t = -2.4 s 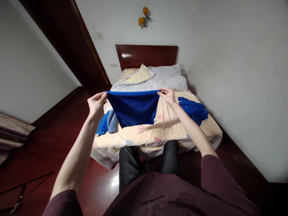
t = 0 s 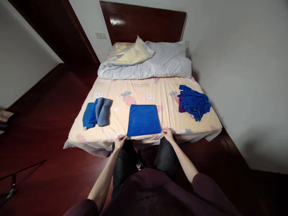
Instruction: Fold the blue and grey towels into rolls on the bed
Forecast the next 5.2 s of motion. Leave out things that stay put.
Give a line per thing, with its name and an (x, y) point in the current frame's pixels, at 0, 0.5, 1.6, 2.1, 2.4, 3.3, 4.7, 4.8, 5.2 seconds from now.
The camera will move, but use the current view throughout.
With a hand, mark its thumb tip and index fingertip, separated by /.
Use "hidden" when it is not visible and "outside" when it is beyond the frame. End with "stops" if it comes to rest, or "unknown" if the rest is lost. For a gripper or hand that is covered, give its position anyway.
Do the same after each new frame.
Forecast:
left hand: (128, 135)/(127, 137) (130, 137)/(128, 139) (132, 107)/(132, 108) (131, 105)/(132, 105) (132, 108)/(133, 106) (139, 111)/(137, 107) unknown
right hand: (161, 132)/(162, 131) (159, 135)/(161, 132) (154, 107)/(154, 109) (155, 106)/(154, 107) (154, 108)/(155, 108) (146, 109)/(147, 105) (158, 130)/(159, 131) (159, 130)/(160, 131) (159, 134)/(160, 135)

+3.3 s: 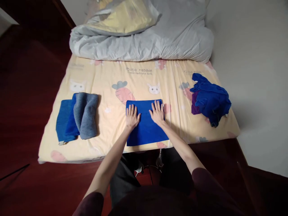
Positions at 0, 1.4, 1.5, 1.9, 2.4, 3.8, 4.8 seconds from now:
blue towel: (145, 123) (148, 126) (148, 126) (148, 132) (148, 132) (147, 126) (146, 127)
right hand: (150, 111)/(152, 104) (167, 140)/(168, 142) (167, 140)/(169, 143) (168, 146)/(170, 147) (168, 147)/(166, 143) (166, 135)/(166, 135) (166, 133)/(166, 135)

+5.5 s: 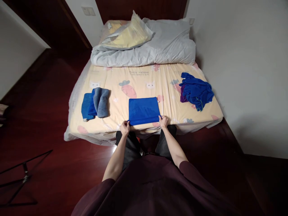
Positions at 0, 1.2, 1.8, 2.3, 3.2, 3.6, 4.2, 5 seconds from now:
left hand: (129, 121)/(129, 122) (129, 121)/(129, 120) (133, 126)/(136, 121) (132, 124)/(135, 120) (127, 126)/(131, 122) (129, 124)/(130, 121) (128, 123)/(128, 123) (127, 122)/(128, 122)
right hand: (160, 116)/(160, 117) (161, 116)/(161, 116) (157, 123)/(154, 118) (160, 121)/(155, 117) (161, 120)/(157, 119) (158, 119)/(157, 117) (158, 119)/(160, 121) (159, 118)/(159, 119)

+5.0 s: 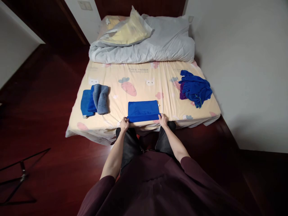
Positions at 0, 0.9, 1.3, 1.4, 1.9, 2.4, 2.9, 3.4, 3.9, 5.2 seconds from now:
left hand: (128, 119)/(128, 119) (128, 119)/(128, 119) (130, 120)/(131, 117) (132, 120)/(133, 117) (131, 123)/(133, 116) (128, 120)/(132, 116) (130, 120)/(130, 117) stops

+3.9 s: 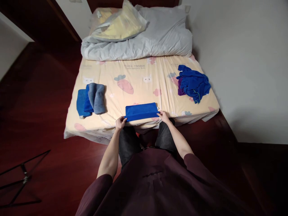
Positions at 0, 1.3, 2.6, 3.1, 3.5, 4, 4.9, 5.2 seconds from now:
left hand: (127, 118)/(126, 117) (127, 118)/(127, 116) (128, 121)/(128, 115) (127, 121)/(131, 114) (127, 117)/(128, 113) (125, 115)/(125, 113) (126, 116)/(126, 115) (126, 116)/(126, 115)

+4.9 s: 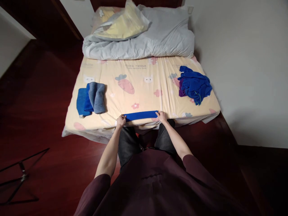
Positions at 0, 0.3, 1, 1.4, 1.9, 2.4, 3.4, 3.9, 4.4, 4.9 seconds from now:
blue towel: (141, 115) (141, 115) (141, 115) (141, 115) (140, 115) (141, 115) (131, 105) (104, 98) (89, 99) (93, 100)
left hand: (126, 116)/(126, 115) (126, 116)/(126, 116) (126, 116)/(125, 115) (122, 119)/(121, 118) (139, 119)/(140, 119) (133, 115)/(133, 119) (125, 99)/(124, 99) (103, 95)/(102, 91) (95, 98)/(90, 95) (95, 99)/(89, 97)
right hand: (156, 112)/(157, 114) (156, 112)/(157, 115) (155, 112)/(157, 115) (157, 113)/(158, 112) (148, 112)/(147, 108) (148, 114)/(148, 110) (138, 115)/(138, 103) (105, 110)/(108, 104) unknown

